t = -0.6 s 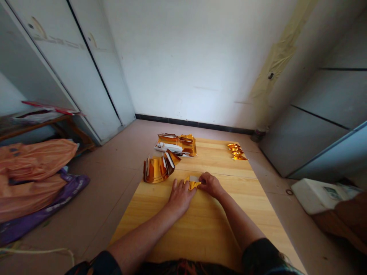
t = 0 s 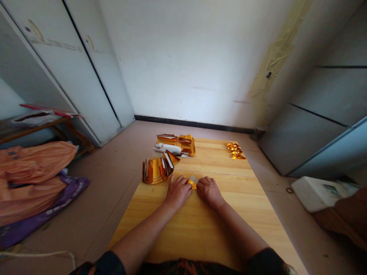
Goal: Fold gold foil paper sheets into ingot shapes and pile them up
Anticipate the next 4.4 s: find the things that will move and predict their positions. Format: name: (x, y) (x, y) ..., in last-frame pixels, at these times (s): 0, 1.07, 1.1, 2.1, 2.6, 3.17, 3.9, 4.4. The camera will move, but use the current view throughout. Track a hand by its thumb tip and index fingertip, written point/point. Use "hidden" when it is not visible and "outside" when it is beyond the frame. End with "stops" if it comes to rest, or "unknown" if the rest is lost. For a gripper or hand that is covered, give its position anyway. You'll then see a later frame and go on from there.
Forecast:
right hand: (198, 188)/(198, 190) (195, 194)/(193, 190) (195, 193)/(192, 190) (194, 189)/(193, 192) (194, 186)/(194, 187) (192, 187)/(194, 188) (197, 186)/(195, 187) (195, 187)/(190, 185)

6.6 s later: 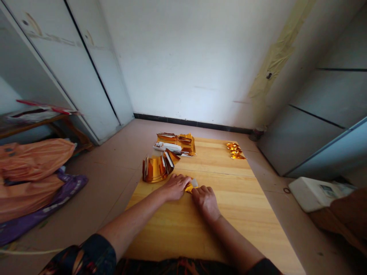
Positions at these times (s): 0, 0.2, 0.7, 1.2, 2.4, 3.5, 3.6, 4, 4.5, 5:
right hand: (194, 194)/(194, 196) (195, 194)/(195, 196) (196, 195)/(195, 195) (192, 195)/(193, 195) (198, 186)/(197, 186) (198, 189)/(197, 189) (198, 189)/(196, 189) (203, 192)/(197, 188) stops

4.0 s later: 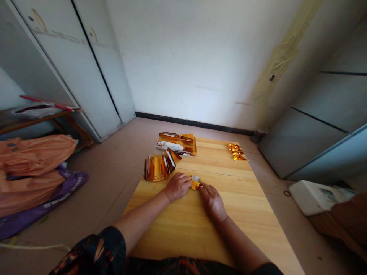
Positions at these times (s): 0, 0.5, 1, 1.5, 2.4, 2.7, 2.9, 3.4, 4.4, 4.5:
left hand: (189, 185)/(189, 187) (189, 186)/(189, 187) (188, 185)/(189, 187) (189, 185)/(189, 186) (190, 181)/(192, 182) (189, 181)/(192, 180) stops
right hand: (203, 193)/(198, 188) (201, 192)/(197, 189) (204, 192)/(198, 187) (201, 192)/(196, 190) (202, 185)/(199, 188) stops

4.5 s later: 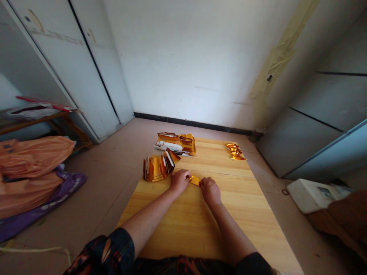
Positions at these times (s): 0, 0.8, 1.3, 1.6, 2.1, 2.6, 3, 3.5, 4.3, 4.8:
left hand: (188, 178)/(191, 178) (191, 182)/(194, 180) (191, 181)/(189, 182) (190, 179)/(190, 181) (190, 178)/(191, 179) (191, 179)/(188, 181) (191, 179)/(187, 184) (191, 180)/(187, 183) (188, 185)/(188, 184) (189, 185)/(185, 188)
right hand: (202, 182)/(202, 185) (202, 183)/(200, 185) (198, 184)/(195, 184) (198, 184)/(194, 184) (196, 184)/(196, 185) (197, 185)/(196, 186) (197, 184)/(197, 187) (196, 182)/(197, 187) (196, 188)/(196, 188) (196, 191)/(194, 189)

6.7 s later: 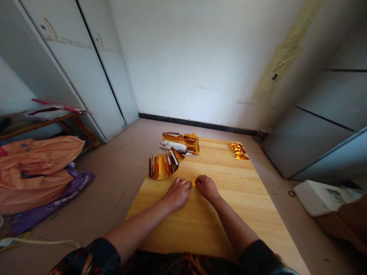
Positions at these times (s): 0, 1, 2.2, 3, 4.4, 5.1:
left hand: (189, 190)/(192, 190) (184, 192)/(190, 189) (187, 189)/(188, 191) (195, 183)/(195, 186) stops
right hand: (201, 182)/(197, 183) (193, 186)/(196, 182) (210, 184)/(208, 184) (206, 182)/(202, 183) (204, 179)/(201, 182) (204, 178)/(202, 182)

